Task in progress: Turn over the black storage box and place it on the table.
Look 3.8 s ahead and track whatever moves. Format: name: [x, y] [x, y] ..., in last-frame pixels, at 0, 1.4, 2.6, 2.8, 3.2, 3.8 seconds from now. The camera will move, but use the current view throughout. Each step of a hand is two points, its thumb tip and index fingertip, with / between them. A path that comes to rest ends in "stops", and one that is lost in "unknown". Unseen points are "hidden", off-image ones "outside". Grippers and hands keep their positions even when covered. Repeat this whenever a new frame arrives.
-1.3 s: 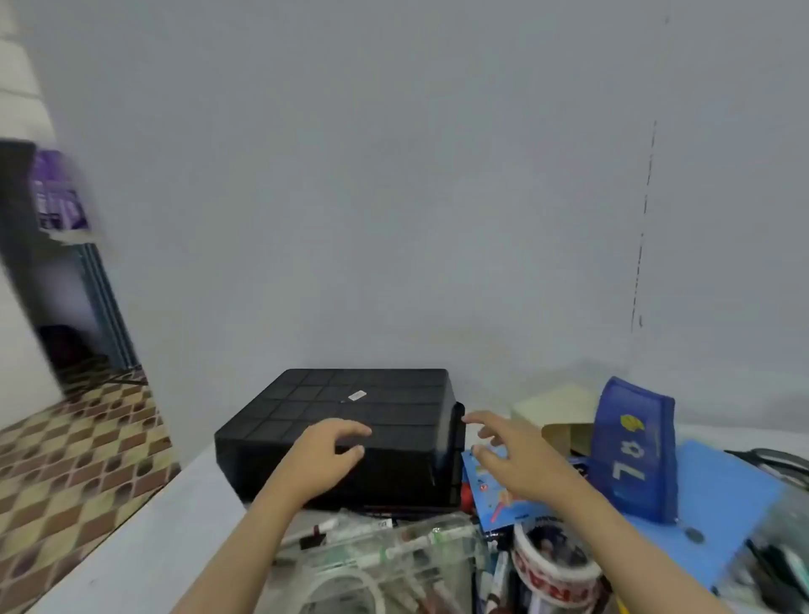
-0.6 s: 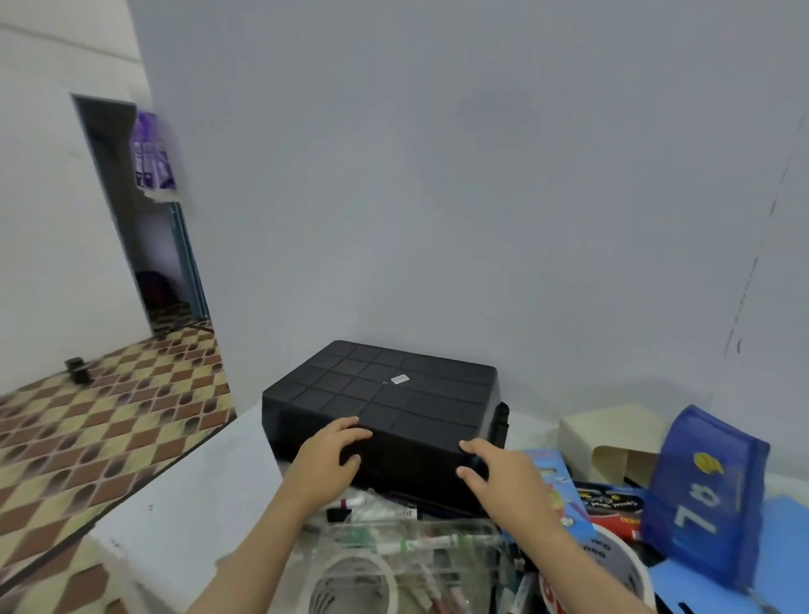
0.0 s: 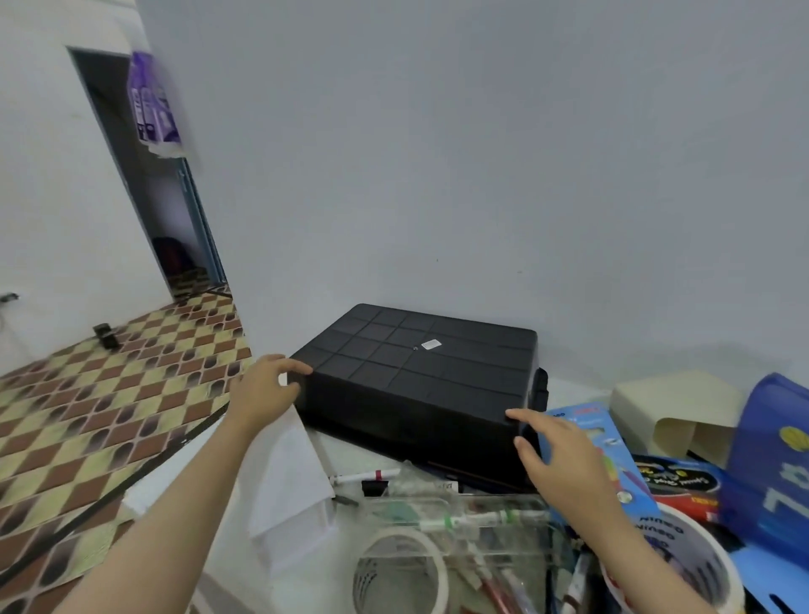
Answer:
black storage box: [417, 386] [383, 368] [386, 378] [386, 376] [382, 372] [378, 358]
left hand: [292, 384]/[314, 370] [304, 373]/[287, 325] [298, 378]/[296, 343] [292, 383]/[289, 349] [293, 386]/[290, 348] [293, 384]/[281, 318]
right hand: [516, 433]/[506, 404] [486, 425]/[501, 373] [470, 484]/[461, 485] [476, 482]/[459, 460] [479, 486]/[467, 451] [470, 471]/[465, 416]

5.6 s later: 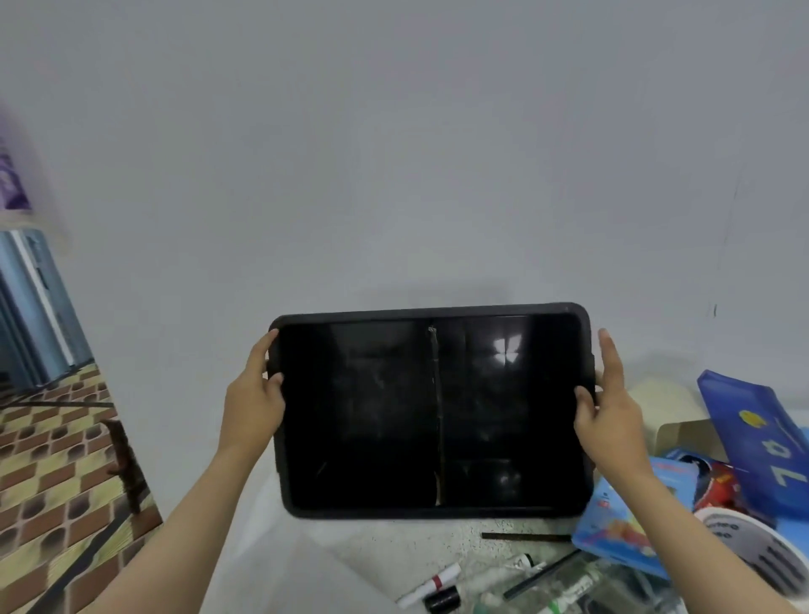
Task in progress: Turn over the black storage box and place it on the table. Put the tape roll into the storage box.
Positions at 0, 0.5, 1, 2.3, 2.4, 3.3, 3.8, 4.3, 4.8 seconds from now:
black storage box: [434, 411] [430, 409] [431, 410] [430, 447] stops
white and red tape roll: outside outside outside outside outside outside outside outside [614, 597]
white and red tape roll: [752, 551] [752, 551] [752, 551] [752, 551] [752, 551] [752, 551] [758, 577] [783, 561] [748, 501]
left hand: [274, 375]/[274, 327] [297, 414]/[275, 343] [296, 436]/[288, 384] [286, 454]/[287, 425] [286, 455]/[286, 426] [447, 526]/[468, 497] outside outside [622, 609]/[609, 594]
right hand: [581, 391]/[602, 331] [563, 394]/[571, 342] [559, 424]/[555, 372] [563, 445]/[560, 412] [564, 445]/[561, 412] [695, 499]/[677, 480] outside/[770, 600] outside/[803, 553] [766, 498]/[751, 477]

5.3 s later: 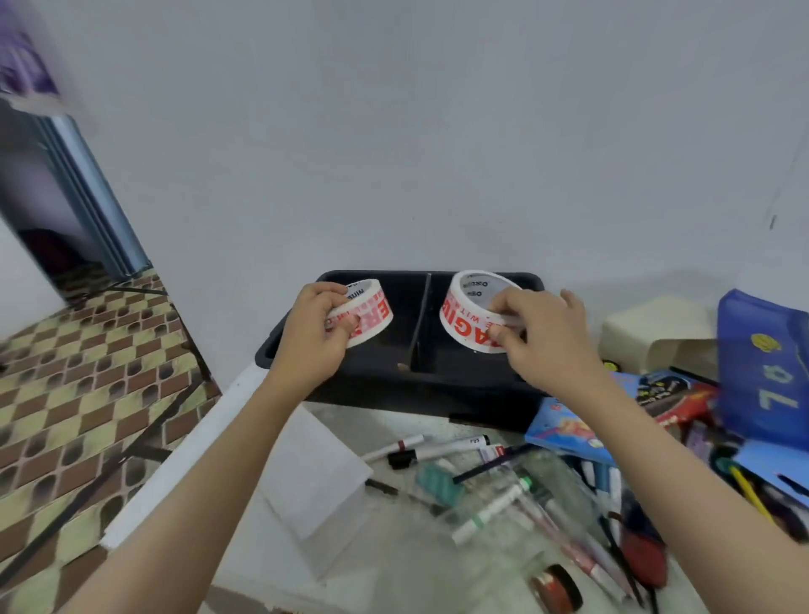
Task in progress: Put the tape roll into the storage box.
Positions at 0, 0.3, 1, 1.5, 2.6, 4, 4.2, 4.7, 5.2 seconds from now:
white and red tape roll: [360, 311] [343, 306] [358, 325] stops
white and red tape roll: [480, 311] [404, 292] [390, 308] [389, 317] [348, 353] [334, 359] [334, 359] [334, 359] hidden
left hand: [350, 314]/[347, 295] [334, 316]/[333, 307] [349, 332]/[344, 321] [340, 332]/[346, 323] [300, 317]/[312, 298] [314, 311]/[321, 295] [370, 289]/[383, 277] [697, 359]/[725, 344] outside
right hand: [494, 325]/[490, 316] [422, 302]/[412, 304] [399, 305]/[396, 308] [401, 309]/[394, 312] [361, 344]/[350, 346] [409, 338]/[401, 320] [506, 353]/[494, 336] outside outside

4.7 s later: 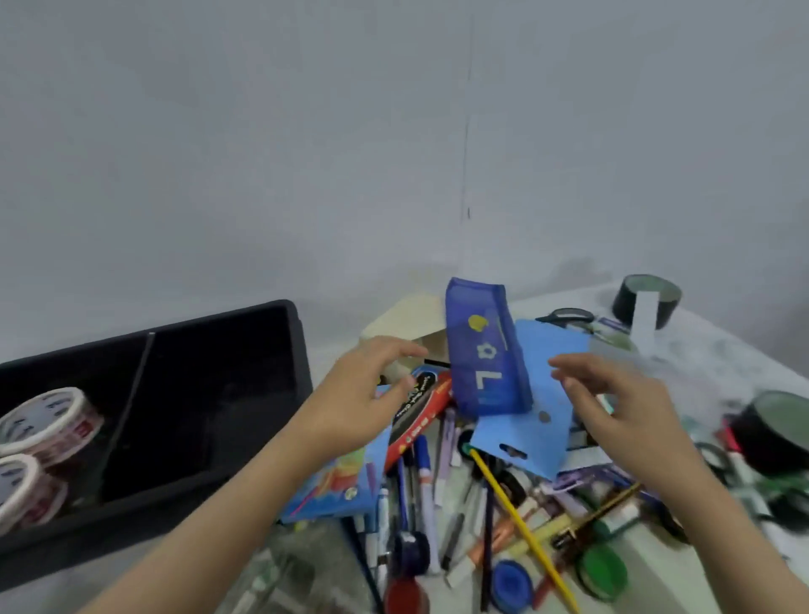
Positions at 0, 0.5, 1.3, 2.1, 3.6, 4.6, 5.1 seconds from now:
black tape roll: [774, 433] [795, 419] [776, 332] [685, 285] [96, 392] [56, 424] [69, 418]
black tape roll: [646, 301] [646, 301] [661, 294] [570, 220] [70, 480] [62, 488] [62, 488]
left hand: [412, 372]/[430, 349] [530, 370]/[530, 351] [669, 302]/[665, 301] [556, 236]/[569, 209] [10, 510]/[46, 523] outside outside
right hand: [563, 381]/[547, 365] [772, 429]/[780, 444] [757, 385]/[772, 370] [671, 317]/[675, 317] [144, 395]/[149, 393] [81, 431]/[94, 426] [102, 429]/[94, 427]

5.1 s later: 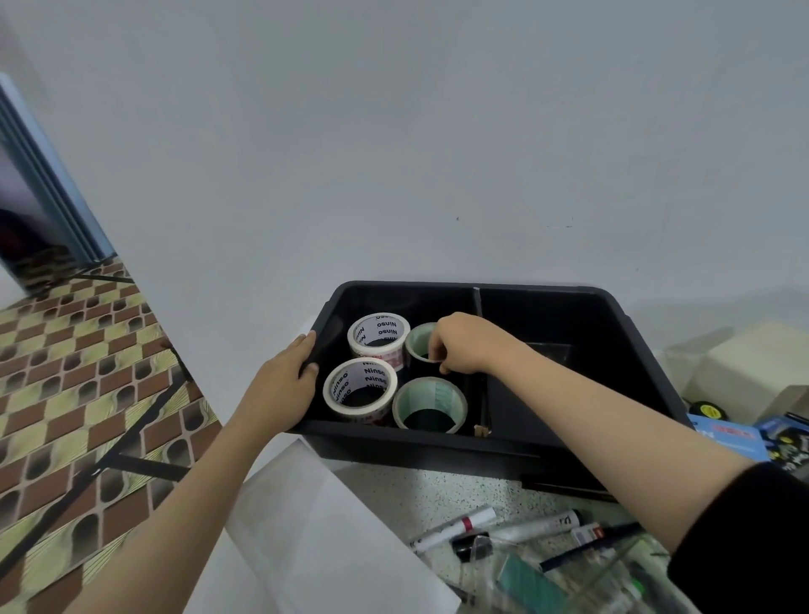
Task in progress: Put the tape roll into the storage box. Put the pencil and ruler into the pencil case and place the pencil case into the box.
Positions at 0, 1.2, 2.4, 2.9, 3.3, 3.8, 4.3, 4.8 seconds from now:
black tape roll: [426, 346] [433, 332] [445, 339] stops
left hand: [310, 361]/[310, 326] [318, 360]/[311, 329] [500, 424]/[532, 396] outside outside/[742, 603] outside [706, 586]/[749, 567] outside
right hand: [442, 363]/[433, 358] [444, 331]/[438, 343] outside/[788, 489] outside outside outside outside outside

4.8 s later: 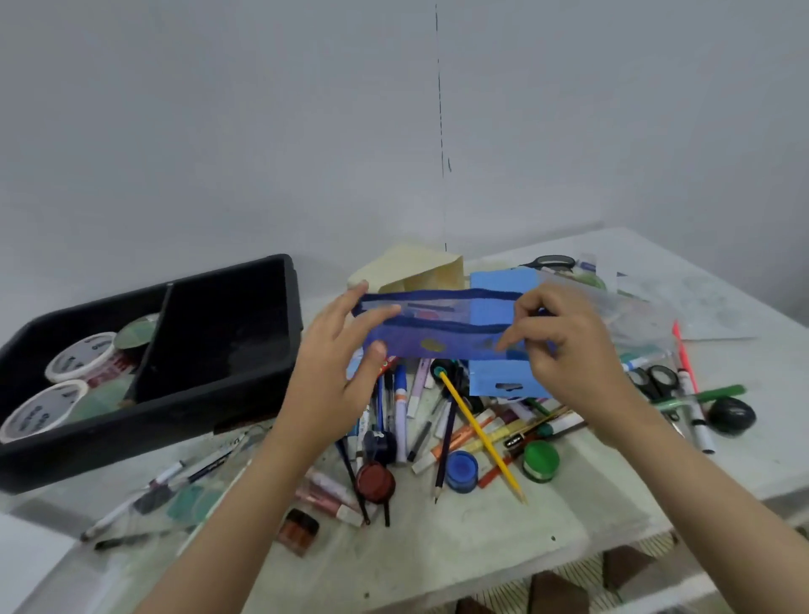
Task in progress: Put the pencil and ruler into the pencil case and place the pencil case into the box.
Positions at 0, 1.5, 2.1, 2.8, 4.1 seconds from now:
blue mesh pencil case: [442, 324] [505, 323] [536, 329] stops
red and white ruler: [584, 367] [584, 367] [585, 343] [552, 335] [518, 358]
left hand: [379, 341]/[398, 307] [473, 368]/[475, 363] [553, 362]/[565, 333] [586, 321]/[612, 324] [551, 336]/[557, 323]
right hand: [533, 337]/[499, 347] [642, 357]/[626, 345] [634, 317]/[628, 316] [595, 288]/[589, 294] [611, 354]/[605, 352]

